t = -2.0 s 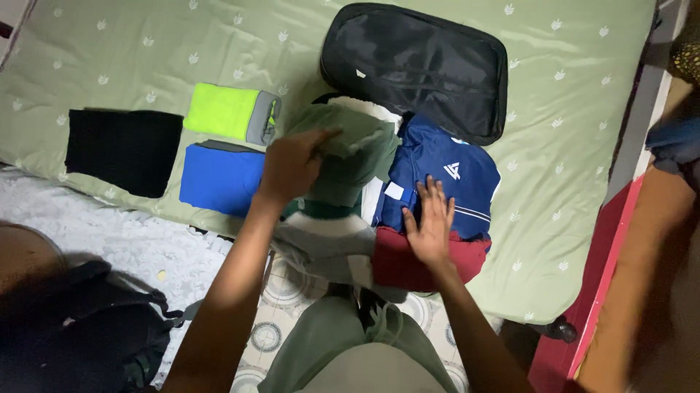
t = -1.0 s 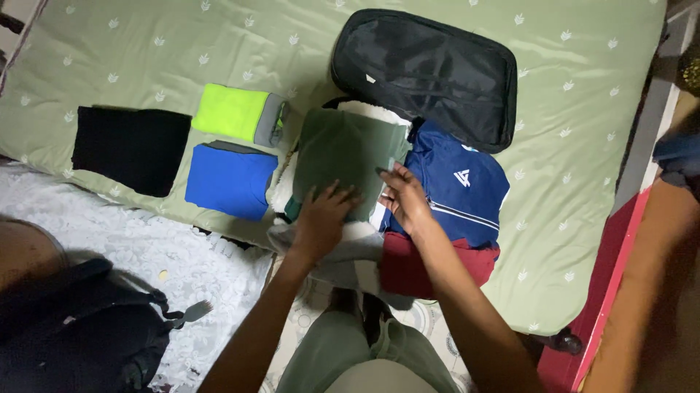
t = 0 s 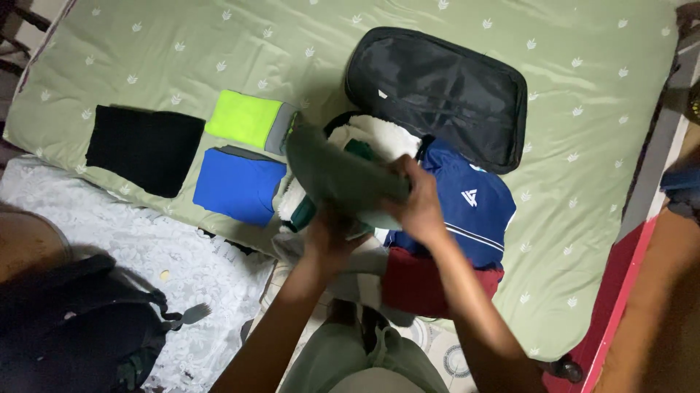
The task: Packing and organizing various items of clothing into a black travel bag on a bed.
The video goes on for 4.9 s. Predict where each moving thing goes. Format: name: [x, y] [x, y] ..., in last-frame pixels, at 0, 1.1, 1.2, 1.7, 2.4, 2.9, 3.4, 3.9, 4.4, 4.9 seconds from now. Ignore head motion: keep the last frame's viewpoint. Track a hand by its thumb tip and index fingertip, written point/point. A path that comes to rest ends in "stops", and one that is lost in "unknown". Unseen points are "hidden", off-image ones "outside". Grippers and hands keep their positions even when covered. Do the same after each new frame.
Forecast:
olive green pants: [345, 177] [353, 199] [352, 198] [344, 199] [347, 200] [349, 202] [336, 221] [330, 236] [332, 231] [365, 188]
left hand: [323, 198]/[340, 193] [325, 229]/[341, 221] [343, 226]/[352, 223] [322, 219]/[319, 206] [336, 163]/[318, 153] [340, 180]/[334, 161] [290, 277]/[294, 239] [275, 303]/[283, 284] [274, 298]/[281, 284] [290, 275]/[296, 249]
right hand: [382, 201]/[390, 172] [376, 257]/[365, 235] [371, 261]/[363, 237] [369, 235]/[379, 223] [371, 215]/[385, 204] [368, 197]/[396, 172] [347, 290]/[332, 249] [348, 258]/[326, 232] [333, 271]/[316, 251] [452, 114]/[445, 107]

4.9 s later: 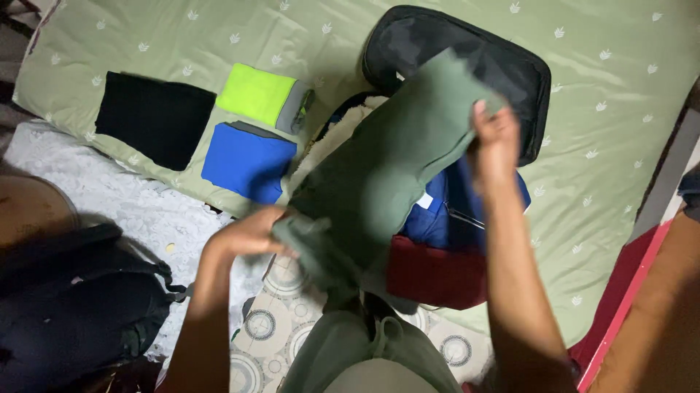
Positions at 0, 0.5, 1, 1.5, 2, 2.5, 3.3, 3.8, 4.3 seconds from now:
olive green pants: [377, 175] [397, 157] [364, 186] [370, 188] [367, 187] [361, 185] [381, 187] [368, 192] [262, 200]
left hand: [295, 259]/[302, 233] [367, 167]/[369, 149] [335, 157]/[338, 149] [333, 172]/[325, 158] [316, 188]/[279, 176] [346, 206]/[336, 200] [355, 244]/[347, 217] [318, 219]/[332, 209] [229, 225]/[245, 214]
right hand: [475, 102]/[468, 95] [495, 89]/[486, 75] [365, 230]/[349, 219] [362, 226]/[347, 204] [352, 253]/[342, 233] [362, 207]/[361, 202] [431, 188]/[415, 180] [421, 205]/[403, 189] [366, 216]/[344, 202]

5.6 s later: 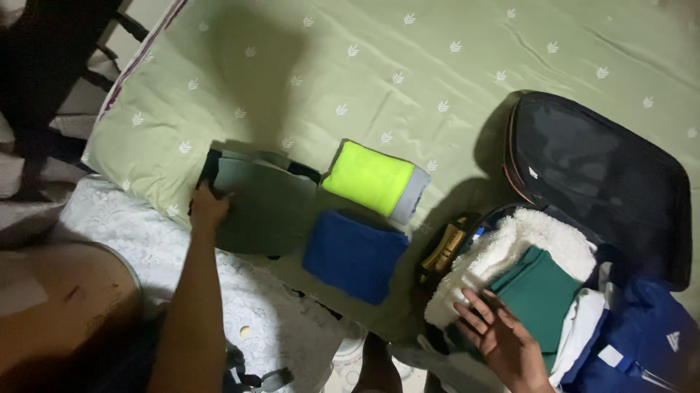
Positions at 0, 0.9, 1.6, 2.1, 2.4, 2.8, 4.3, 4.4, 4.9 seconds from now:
dark red garment: outside outside outside outside outside outside outside [697, 383] outside
left hand: [235, 193]/[205, 176] [486, 277]/[478, 232] outside/[690, 354] outside/[598, 385] outside outside [573, 322]/[534, 291] [569, 320]/[531, 292] [608, 348]/[607, 323]
right hand: [503, 311]/[481, 292] [574, 325]/[568, 302] outside outside outside outside [695, 371]/outside [692, 360]/[689, 356] outside/[671, 387]

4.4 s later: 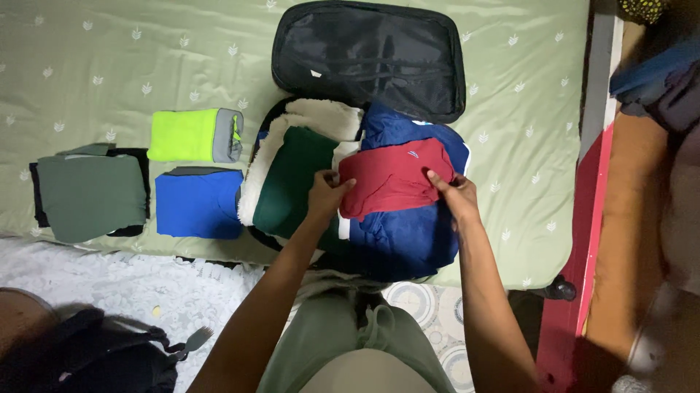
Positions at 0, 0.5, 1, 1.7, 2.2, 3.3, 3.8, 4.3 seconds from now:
dark red garment: [394, 178] [371, 172] [309, 193] [172, 208] [181, 209] [179, 201] stops
gray and white knit sweater: [328, 284] [328, 284] [328, 284] [328, 284] [328, 284] [312, 298] [323, 284] [305, 196]
left hand: [354, 181]/[332, 174] [350, 184]/[356, 167] [295, 191]/[296, 179] [170, 226]/[177, 215] [194, 230]/[169, 240] [341, 302]/[342, 281] [307, 296]/[311, 281] [367, 315]/[385, 285]
right hand: [433, 170]/[447, 170] [382, 212]/[382, 190] [342, 221]/[337, 206] [348, 220]/[343, 211] [348, 220]/[340, 212] [349, 239]/[343, 231] [341, 309]/[332, 256] [391, 245]/[385, 222]

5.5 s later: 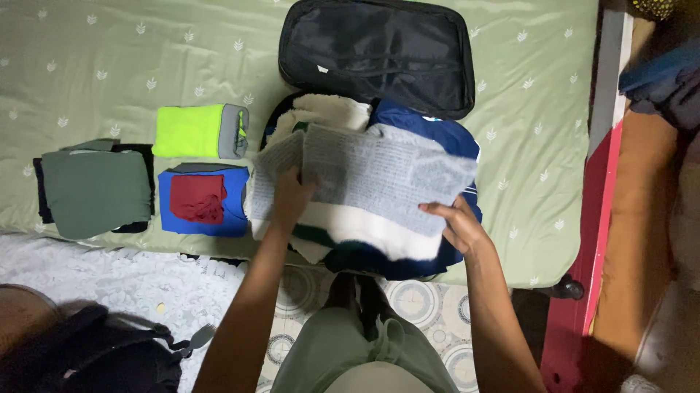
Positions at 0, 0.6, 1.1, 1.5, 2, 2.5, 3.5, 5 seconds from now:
gray and white knit sweater: [366, 194] [375, 192] [348, 164] [347, 164] [364, 192] [362, 189] [366, 188] [376, 215]
left hand: [317, 184]/[305, 174] [284, 173]/[265, 161] [245, 181]/[241, 170] [277, 182]/[255, 164] [267, 184]/[265, 173] [255, 181]/[234, 164] [296, 173]/[277, 160] [359, 178]/[347, 158]
right hand: [426, 206]/[424, 192] [444, 137]/[420, 154] [501, 155]/[487, 148] [449, 142]/[441, 144] [470, 189]/[460, 180] [414, 212]/[400, 185] [458, 173]/[460, 167] [418, 177]/[402, 164]

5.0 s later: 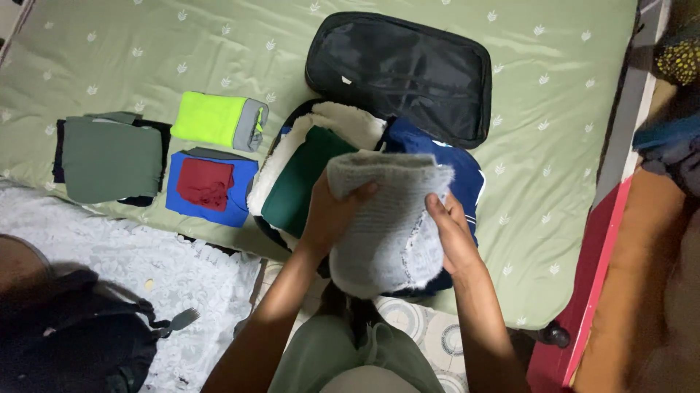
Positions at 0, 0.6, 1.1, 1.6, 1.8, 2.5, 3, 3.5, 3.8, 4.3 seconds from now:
gray and white knit sweater: [388, 224] [391, 210] [360, 199] [267, 150] [235, 135] [214, 107] [211, 122] [217, 117] [223, 123] [225, 121]
left hand: [376, 187]/[367, 166] [364, 205]/[357, 169] [327, 188]/[335, 181] [248, 153]/[260, 147] [225, 147]/[238, 143] [223, 129]/[215, 120] [220, 140]/[212, 137] [217, 122]/[200, 100] [201, 118]/[180, 109] [205, 109]/[189, 93]
right hand: [432, 196]/[418, 181] [441, 166]/[410, 169] [401, 150]/[378, 157] [294, 125]/[298, 124] [246, 120]/[260, 113] [230, 97]/[235, 76] [227, 120]/[234, 96] [223, 141]/[226, 114] [231, 149]/[243, 115] [242, 149]/[255, 120]

